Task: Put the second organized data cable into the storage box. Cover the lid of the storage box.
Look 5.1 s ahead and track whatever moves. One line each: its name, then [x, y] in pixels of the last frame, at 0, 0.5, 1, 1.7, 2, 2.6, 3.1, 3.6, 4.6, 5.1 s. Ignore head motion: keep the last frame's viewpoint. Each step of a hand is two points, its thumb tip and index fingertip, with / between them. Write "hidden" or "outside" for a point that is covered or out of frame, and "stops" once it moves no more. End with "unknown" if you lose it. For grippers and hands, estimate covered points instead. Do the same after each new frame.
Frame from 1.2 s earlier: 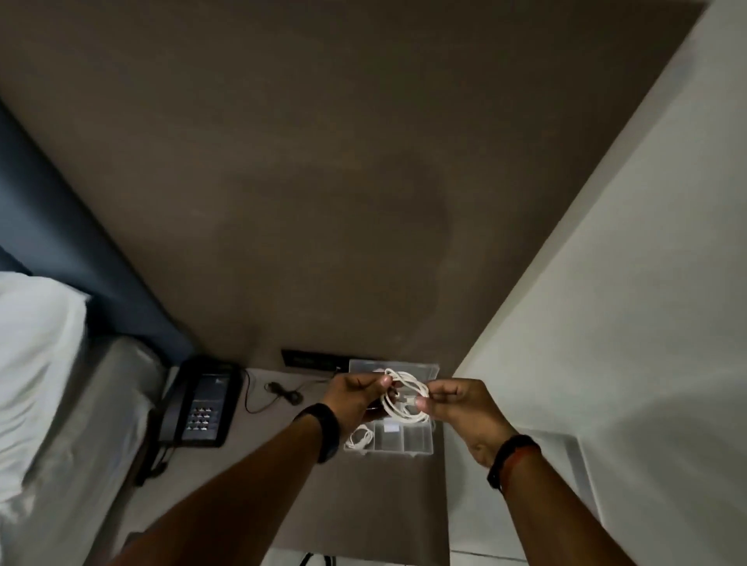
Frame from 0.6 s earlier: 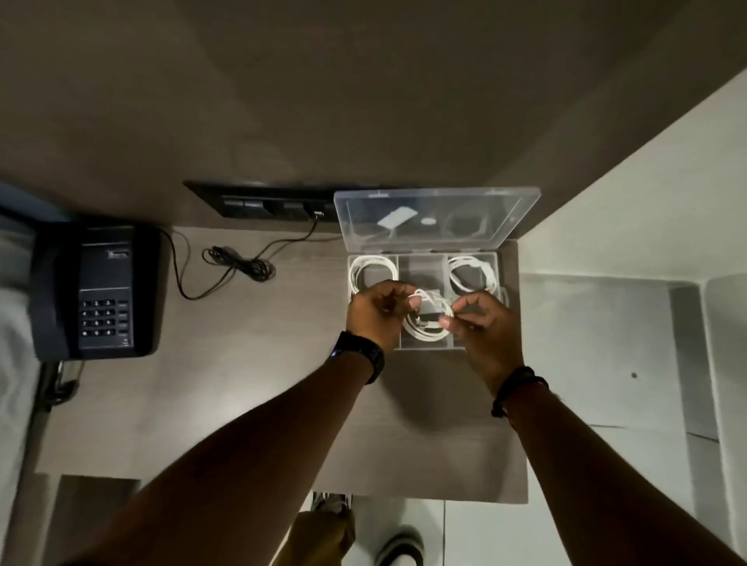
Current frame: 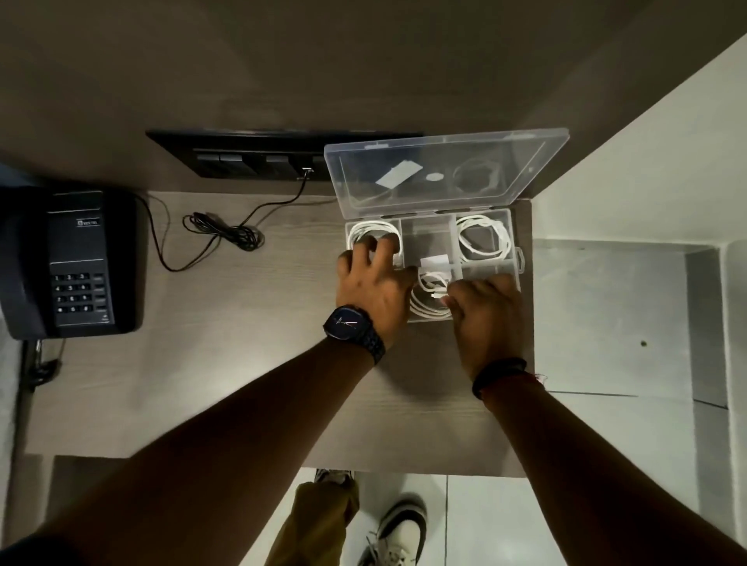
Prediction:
clear plastic storage box lid: [440, 174] [440, 174] [440, 174] [440, 174] [440, 174] [440, 174] [440, 174] [440, 174] [435, 212] [432, 264]
left hand: [410, 291]/[412, 281] [419, 309]/[411, 289] [434, 304]/[419, 281] [436, 310]/[422, 279] [423, 291]/[412, 281] [422, 293]/[423, 266] [419, 312]/[421, 288] [419, 315]/[414, 291] [359, 209]/[376, 201] [391, 331]/[398, 286]
right hand: [450, 301]/[452, 303] [445, 293]/[453, 289] [446, 281]/[451, 281] [439, 319]/[449, 295] [447, 289]/[454, 292] [448, 287]/[457, 283] [453, 282]/[460, 274] [448, 299]/[454, 288] [515, 214]/[505, 203] [484, 327]/[471, 296]

